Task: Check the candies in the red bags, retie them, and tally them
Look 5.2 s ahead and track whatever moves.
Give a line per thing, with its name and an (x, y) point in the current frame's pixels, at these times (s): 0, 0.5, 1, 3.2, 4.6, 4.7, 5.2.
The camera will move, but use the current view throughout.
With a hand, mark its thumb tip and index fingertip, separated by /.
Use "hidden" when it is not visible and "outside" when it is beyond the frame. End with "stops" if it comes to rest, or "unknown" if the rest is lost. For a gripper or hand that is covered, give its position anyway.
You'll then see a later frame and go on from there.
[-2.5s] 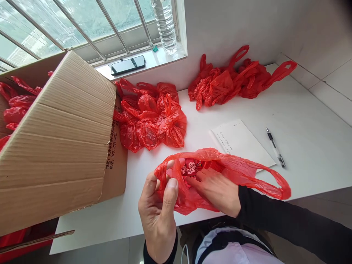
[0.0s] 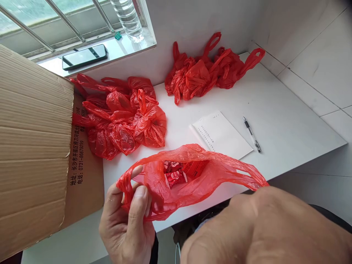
red plastic candy bag: (184, 180) (183, 180) (181, 180) (195, 235) (164, 179) (169, 180) (174, 184)
left hand: (148, 185)/(137, 169) (149, 187)/(136, 170) (145, 187)/(135, 171) (180, 248)/(180, 193) unknown

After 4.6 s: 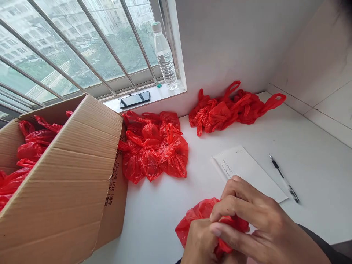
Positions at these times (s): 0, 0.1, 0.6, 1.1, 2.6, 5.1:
red plastic candy bag: (206, 224) (206, 224) (213, 231) (211, 238) (193, 228) (134, 132)
right hand: (215, 225)/(216, 230) (215, 225)/(218, 228) (217, 214)/(225, 222) (209, 206)/(199, 211) (221, 224)/(218, 222) unknown

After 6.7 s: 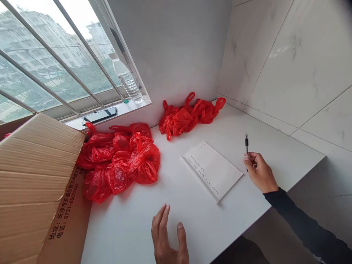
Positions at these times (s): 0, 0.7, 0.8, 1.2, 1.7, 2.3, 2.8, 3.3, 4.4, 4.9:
black and clear pen: (247, 150) (237, 152) (234, 147) (230, 147) (231, 145) (230, 144) (232, 143) (225, 163) (244, 177) (244, 177)
red plastic candy bag: (182, 120) (182, 120) (182, 120) (182, 120) (180, 120) (181, 120) (187, 124) (171, 182) (170, 217) (171, 222)
left hand: (176, 223)/(168, 207) (172, 220)/(169, 206) (170, 214)/(168, 202) (170, 163)/(170, 156) (183, 131)/(178, 128) (182, 126)/(178, 125) (177, 119)/(178, 122) (139, 204)/(151, 199) (133, 235)/(136, 233) (148, 226)/(149, 216)
right hand: (245, 159)/(246, 154) (231, 155)/(234, 154) (230, 150)/(230, 146) (225, 143)/(224, 145) (226, 142)/(222, 143) (226, 141)/(222, 143) (228, 140)/(225, 141) (224, 166)/(214, 160) (195, 193)/(192, 194) (182, 202)/(175, 191)

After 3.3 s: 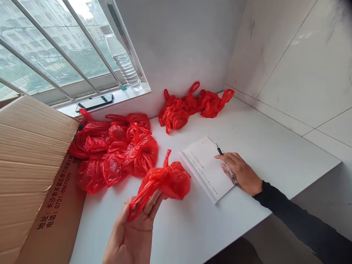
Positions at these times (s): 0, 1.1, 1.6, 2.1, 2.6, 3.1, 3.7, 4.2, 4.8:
black and clear pen: (226, 164) (253, 171) stops
red plastic candy bag: (165, 182) (156, 226) (153, 238) (146, 244) outside (143, 253) (144, 261) outside outside
left hand: (126, 204)/(140, 200) (121, 235)/(125, 231) (136, 228)/(139, 216) (121, 238)/(121, 219) (106, 244)/(107, 239) (126, 252)/(122, 251) outside outside outside/(103, 252)
right hand: (224, 166)/(215, 158) (191, 193)/(187, 194) (175, 203)/(169, 190) (181, 212)/(187, 215) (207, 194)/(210, 177) (178, 228)/(167, 229) (184, 253)/(173, 252) (187, 232)/(184, 234) (175, 225)/(164, 208)

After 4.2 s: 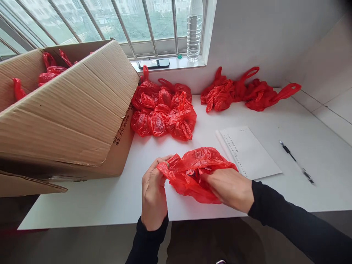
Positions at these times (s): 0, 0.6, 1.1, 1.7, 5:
red plastic candy bag: (197, 175) (197, 171) (210, 171) (223, 168) hidden
left hand: (164, 164)/(171, 176) (171, 173)/(177, 153) (165, 153)/(180, 166) (199, 144)/(195, 135) (118, 144)/(125, 133)
right hand: (215, 182)/(210, 184) (219, 166)/(210, 153) (247, 154)/(236, 148) (248, 138)/(244, 149) (177, 130)/(177, 119)

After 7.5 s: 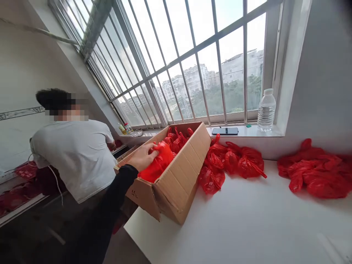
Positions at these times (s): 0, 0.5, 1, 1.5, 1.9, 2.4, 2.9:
red plastic candy bag: (322, 180) (322, 180) (312, 161) (308, 177) (317, 239) outside outside

